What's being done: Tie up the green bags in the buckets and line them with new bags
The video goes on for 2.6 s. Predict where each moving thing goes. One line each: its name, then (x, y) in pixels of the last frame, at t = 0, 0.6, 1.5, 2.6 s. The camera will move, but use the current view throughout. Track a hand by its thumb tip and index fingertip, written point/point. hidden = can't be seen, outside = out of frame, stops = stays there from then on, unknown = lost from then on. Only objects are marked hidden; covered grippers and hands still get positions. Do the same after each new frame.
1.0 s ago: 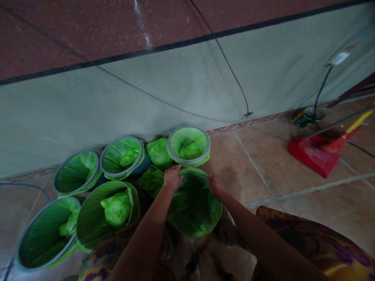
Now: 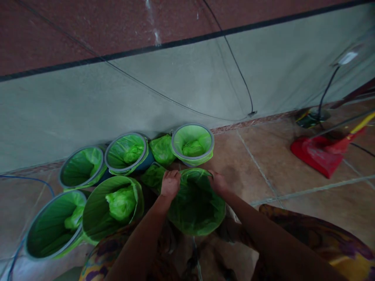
left hand: (179, 178)/(181, 180) (186, 166)/(185, 167) (181, 174)/(173, 160) (180, 178)/(177, 169)
right hand: (209, 176)/(206, 174) (199, 165)/(198, 166) (215, 182)/(215, 181) (203, 172)/(202, 173)

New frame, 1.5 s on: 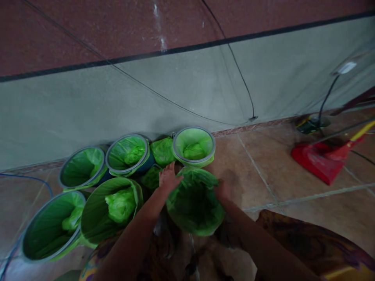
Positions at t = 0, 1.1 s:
left hand: (182, 177)/(174, 162) (180, 181)/(178, 173)
right hand: (216, 186)/(216, 185) (204, 176)/(203, 176)

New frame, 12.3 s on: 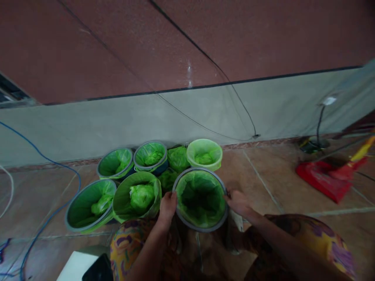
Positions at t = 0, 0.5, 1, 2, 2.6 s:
left hand: (173, 193)/(177, 196) (183, 193)/(183, 198) (180, 197)/(179, 198) (182, 204)/(177, 202) (181, 201)/(177, 201)

